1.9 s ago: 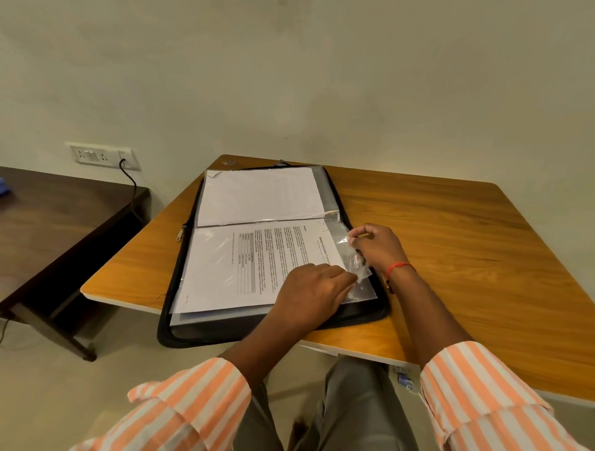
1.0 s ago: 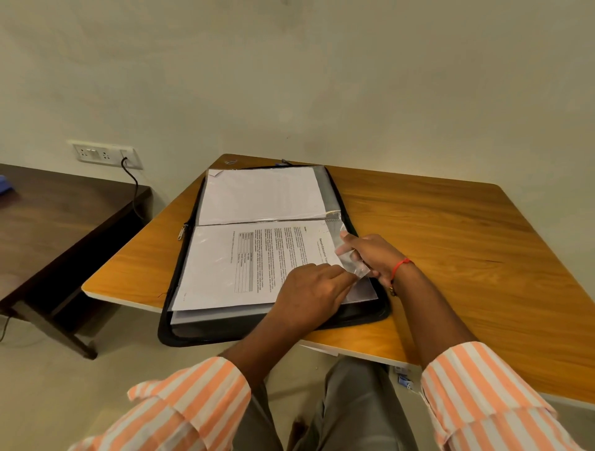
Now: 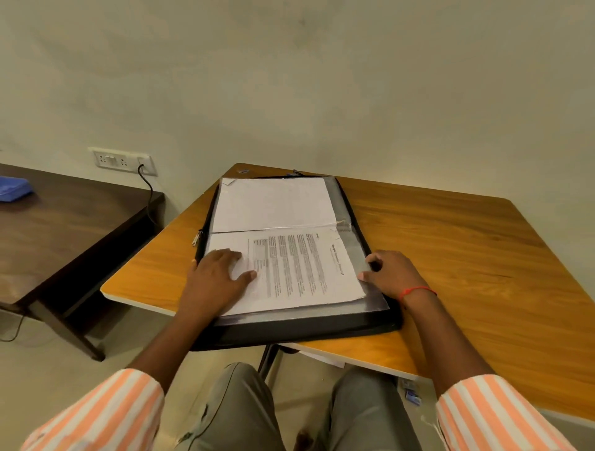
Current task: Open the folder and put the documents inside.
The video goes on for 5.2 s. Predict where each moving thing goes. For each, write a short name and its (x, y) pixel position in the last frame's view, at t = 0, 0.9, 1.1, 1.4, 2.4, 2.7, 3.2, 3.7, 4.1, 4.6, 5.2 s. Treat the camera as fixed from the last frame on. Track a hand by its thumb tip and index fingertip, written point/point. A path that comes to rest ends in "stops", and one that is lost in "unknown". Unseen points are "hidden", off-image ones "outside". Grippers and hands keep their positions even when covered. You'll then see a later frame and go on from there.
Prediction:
black zippered document folder: (284, 246) (345, 254) (347, 254) (349, 253) (386, 262) (390, 254) (396, 267) (390, 263) (381, 258) (374, 254) (380, 267)
printed document in clear sleeve: (284, 270) (391, 289) (395, 284) (406, 282) (471, 300) (471, 300) hidden hidden hidden hidden hidden
left hand: (254, 270)/(239, 254) (284, 246)/(258, 238) (254, 234)/(217, 233) (249, 226)/(217, 235) (320, 250)/(315, 236) (342, 243)/(334, 211) (396, 315)/(418, 282) (348, 316)/(362, 281) (318, 311)/(323, 282) (315, 318)/(312, 296) (307, 297)/(309, 295)
right hand: (357, 276)/(365, 263) (368, 263)/(381, 244) (373, 260)/(383, 240) (337, 240)/(347, 222) (361, 222)/(355, 224) (362, 218)/(349, 217) (462, 244)/(446, 257) (434, 255)/(440, 264) (427, 256)/(435, 254) (408, 253)/(418, 247) (287, 320)/(317, 326)

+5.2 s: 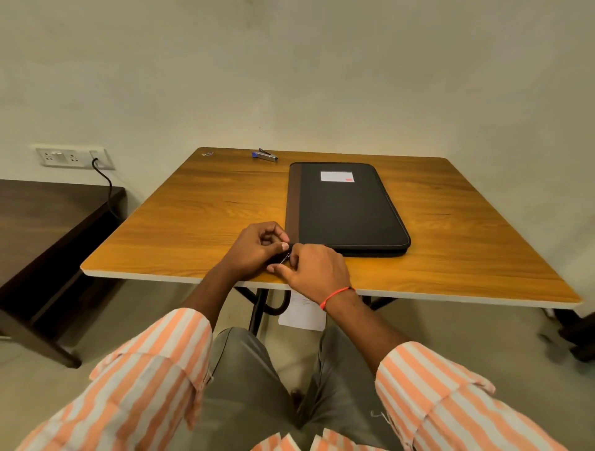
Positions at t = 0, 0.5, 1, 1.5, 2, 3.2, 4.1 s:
black zippered document folder: (344, 206) (343, 207) (337, 206) (320, 205) (311, 208) (315, 208) (303, 203)
left hand: (285, 246)/(287, 243) (284, 255)/(286, 247) (269, 248)/(274, 245) (266, 240)/(264, 214) (328, 253)/(342, 239) (326, 233)/(329, 218) (326, 227)/(330, 212)
right hand: (270, 265)/(297, 269) (287, 255)/(296, 257) (341, 248)/(344, 254) (360, 251)/(365, 264) (351, 258)/(364, 268) (381, 236)/(385, 246) (393, 204)/(390, 209)

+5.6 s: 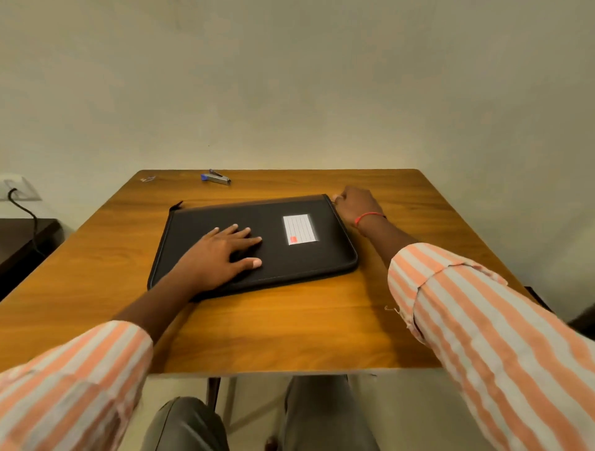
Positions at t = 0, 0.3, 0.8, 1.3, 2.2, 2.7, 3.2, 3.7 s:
black zippered document folder: (253, 242) (250, 245) (158, 268) (111, 271) (112, 252) stops
small blue and silver stapler: (216, 177) (216, 177) (216, 177) (216, 177) (208, 175) (186, 178) (171, 177) (160, 171)
left hand: (260, 259)/(262, 236) (261, 254)/(255, 231) (174, 262)/(174, 245) (149, 259)/(140, 245) (174, 217)/(164, 206) (172, 210)/(162, 199) (172, 210)/(161, 200) (170, 209)/(159, 204)
right hand: (337, 195)/(342, 203) (287, 231)/(315, 221) (208, 230)/(221, 213) (166, 218)/(177, 201) (209, 183)/(219, 173) (199, 179)/(199, 175) (184, 176)/(184, 174) (214, 185)/(215, 179)

